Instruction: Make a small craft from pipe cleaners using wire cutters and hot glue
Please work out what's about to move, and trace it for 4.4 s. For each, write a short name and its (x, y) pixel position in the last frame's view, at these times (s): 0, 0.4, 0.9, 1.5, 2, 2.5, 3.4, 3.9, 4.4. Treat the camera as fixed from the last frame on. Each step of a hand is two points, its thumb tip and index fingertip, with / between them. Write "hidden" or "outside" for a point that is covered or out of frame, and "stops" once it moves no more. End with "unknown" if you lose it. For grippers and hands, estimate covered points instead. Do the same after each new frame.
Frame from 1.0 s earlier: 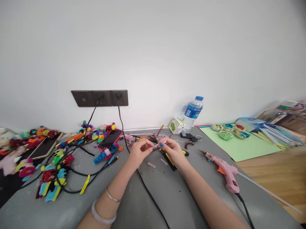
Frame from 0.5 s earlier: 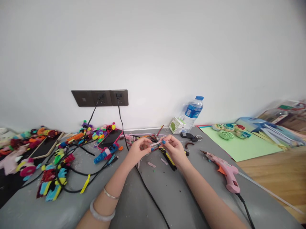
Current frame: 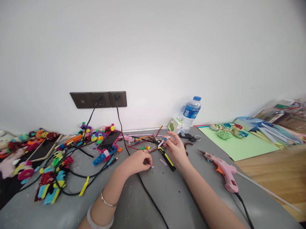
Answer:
short pale pink pipe cleaner piece: (162, 143) (157, 145) (154, 147) (154, 147) (155, 147) (160, 147) (160, 150) (157, 147) (155, 148)
short pale pink pipe cleaner piece: (151, 166) (153, 147) (151, 147) (151, 147) (152, 148) (153, 148) hidden hidden (150, 159)
left hand: (148, 166)/(152, 167) (150, 151)/(152, 150) (152, 149)/(151, 144) (153, 148)/(153, 145) (153, 148)/(153, 148) (155, 148)/(153, 149) (157, 157)/(155, 158) (153, 160)/(154, 158) (156, 145)/(153, 149)
right hand: (164, 138)/(167, 133) (160, 142)/(163, 144) (156, 145)/(162, 148) (156, 146)/(162, 148) (157, 146)/(161, 148) (157, 148)/(157, 148) (158, 156)/(159, 159) (160, 147)/(161, 151) (156, 148)/(156, 149)

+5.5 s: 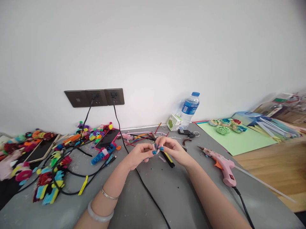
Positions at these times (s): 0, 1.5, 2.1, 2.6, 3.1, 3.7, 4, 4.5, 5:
pink hot glue gun: (224, 163) (224, 163) (224, 163) (224, 163) (224, 163) (224, 163) (224, 163) (222, 163) (207, 156)
short pale pink pipe cleaner piece: (157, 149) (155, 147) (154, 143) (155, 145) (154, 145) (153, 144) (153, 144) (153, 144) (157, 148)
left hand: (159, 152)/(154, 155) (152, 149)/(153, 154) (151, 144)/(153, 145) (154, 146)/(154, 148) (155, 146)/(153, 146) (155, 145)/(152, 146) (154, 146)/(151, 145) (155, 147)/(153, 145) (159, 152)/(155, 149)
right hand: (160, 147)/(160, 150) (157, 145)/(160, 145) (158, 143)/(159, 144) (156, 144)/(157, 145) (157, 143)/(157, 144) (157, 143)/(157, 141) (178, 139)/(178, 137) (216, 166)/(225, 178) (198, 161)/(197, 163)

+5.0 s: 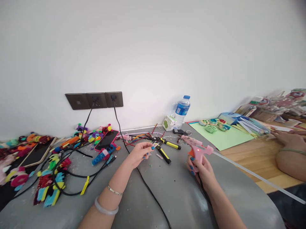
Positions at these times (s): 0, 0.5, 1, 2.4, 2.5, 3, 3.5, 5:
pink hot glue gun: (198, 149) (184, 154) (183, 155) (184, 155) (186, 153) (211, 150) (209, 157) (208, 155)
short pale pink pipe cleaner piece: (155, 146) (158, 150) (159, 152) (158, 151) (158, 151) (158, 151) (156, 148) (152, 144)
left hand: (157, 149)/(153, 148) (158, 155)/(154, 152) (158, 156)/(155, 154) (159, 155)/(153, 153) (159, 155)/(153, 153) (156, 153)/(154, 152) (154, 150)/(153, 150) (149, 146)/(148, 145)
right hand: (191, 156)/(190, 158) (186, 158)/(177, 163) (185, 159)/(178, 168) (186, 160)/(180, 168) (188, 158)/(180, 164) (204, 152)/(201, 154) (204, 158)/(215, 172) (159, 144)/(158, 146)

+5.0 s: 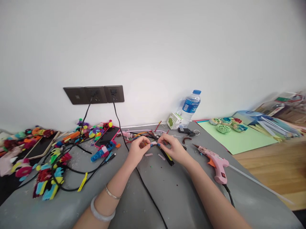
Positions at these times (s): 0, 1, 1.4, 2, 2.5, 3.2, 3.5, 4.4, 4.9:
short pale pink pipe cleaner piece: (154, 143) (157, 144) (157, 145) (158, 145) (158, 146) (158, 147) (159, 148) (159, 149) (160, 151)
left hand: (150, 145)/(150, 144) (153, 147)/(155, 147) (153, 147)/(156, 147) (154, 148)/(157, 148) (153, 149)/(157, 149) (153, 149)/(157, 149) (154, 150)/(157, 150) stops
right hand: (161, 143)/(160, 145) (161, 142)/(162, 145) (162, 142)/(162, 145) (162, 141)/(163, 145) (162, 142)/(163, 146) (162, 145)/(163, 148) (162, 145)/(162, 148) (163, 147)/(163, 149) (163, 148)/(163, 151)

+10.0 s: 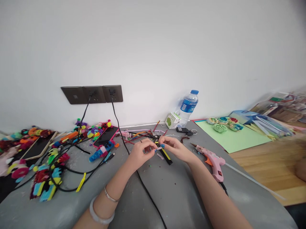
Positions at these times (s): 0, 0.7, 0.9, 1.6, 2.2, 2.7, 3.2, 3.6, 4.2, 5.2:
short pale pink pipe cleaner piece: (159, 148) (158, 146) (158, 147) (153, 142) (152, 143) (152, 142) (152, 142) (152, 142) (153, 142) (155, 142)
left hand: (154, 150)/(158, 150) (152, 147)/(155, 145) (153, 147)/(156, 147) (148, 144)/(150, 143) (148, 143)/(149, 143) (148, 143)/(150, 143) (147, 141)/(149, 142) (148, 142)/(150, 143) (148, 144)/(151, 143) (150, 145)/(156, 145)
right hand: (161, 144)/(162, 147) (161, 144)/(161, 147) (160, 144)/(161, 147) (158, 140)/(158, 140) (156, 141)/(154, 140) (156, 141)/(154, 140) (156, 141)/(155, 142) (156, 140)/(156, 143) (159, 140)/(157, 143) (158, 140)/(158, 143)

